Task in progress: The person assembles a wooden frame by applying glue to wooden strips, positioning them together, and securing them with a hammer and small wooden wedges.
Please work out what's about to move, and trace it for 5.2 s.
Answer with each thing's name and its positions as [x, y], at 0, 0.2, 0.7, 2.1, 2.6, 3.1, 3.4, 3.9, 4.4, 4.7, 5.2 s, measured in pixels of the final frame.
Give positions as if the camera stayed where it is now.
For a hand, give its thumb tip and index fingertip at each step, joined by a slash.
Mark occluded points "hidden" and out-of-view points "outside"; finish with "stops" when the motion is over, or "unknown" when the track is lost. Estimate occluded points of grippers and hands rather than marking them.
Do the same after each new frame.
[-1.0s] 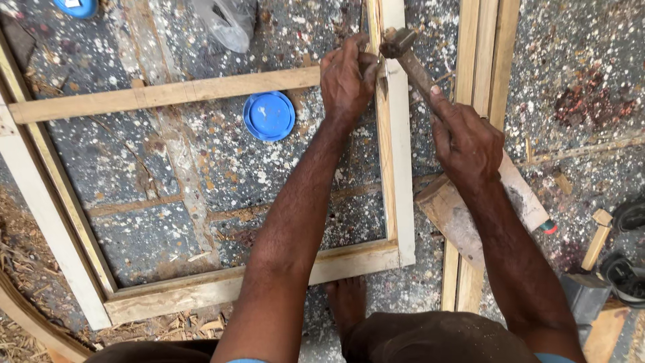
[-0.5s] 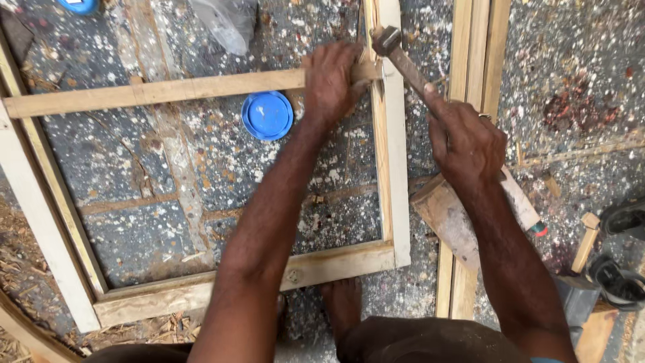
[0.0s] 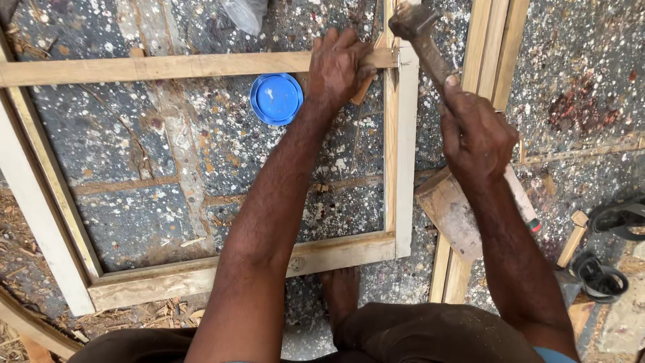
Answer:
hammer with wooden handle: [437, 67] [418, 77] [435, 72] [433, 71] [429, 75] [435, 73] [433, 70] [446, 73] [420, 82] [417, 80] [438, 71]
left hand: [374, 75]/[369, 53] [373, 73]/[368, 51] [374, 75]/[369, 53] [376, 67]/[373, 45] stops
right hand: [440, 106]/[440, 87] [434, 107]/[432, 86] [436, 107]/[438, 88] [443, 110]/[440, 90] [443, 105]/[445, 81] [437, 113]/[441, 90] [441, 107]/[446, 84] [434, 114]/[443, 89] [431, 111]/[442, 83] [430, 113]/[436, 87] [439, 108]/[453, 79]

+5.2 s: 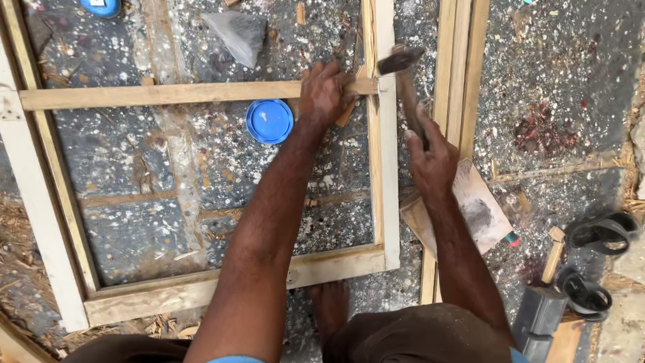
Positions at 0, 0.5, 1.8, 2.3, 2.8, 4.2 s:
hammer with wooden handle: [408, 101] [392, 109] [412, 140] [410, 135] [391, 134] [391, 134]
left hand: [354, 95]/[350, 80] [356, 97]/[353, 79] [367, 82]/[348, 80] [367, 99]/[350, 72] [112, 204]/[87, 206] [69, 219]/[13, 209]
right hand: [411, 132]/[421, 107] [401, 136]/[409, 113] [410, 150]/[422, 130] [408, 139]/[420, 125] [417, 176]/[422, 178] [361, 111]/[361, 92]

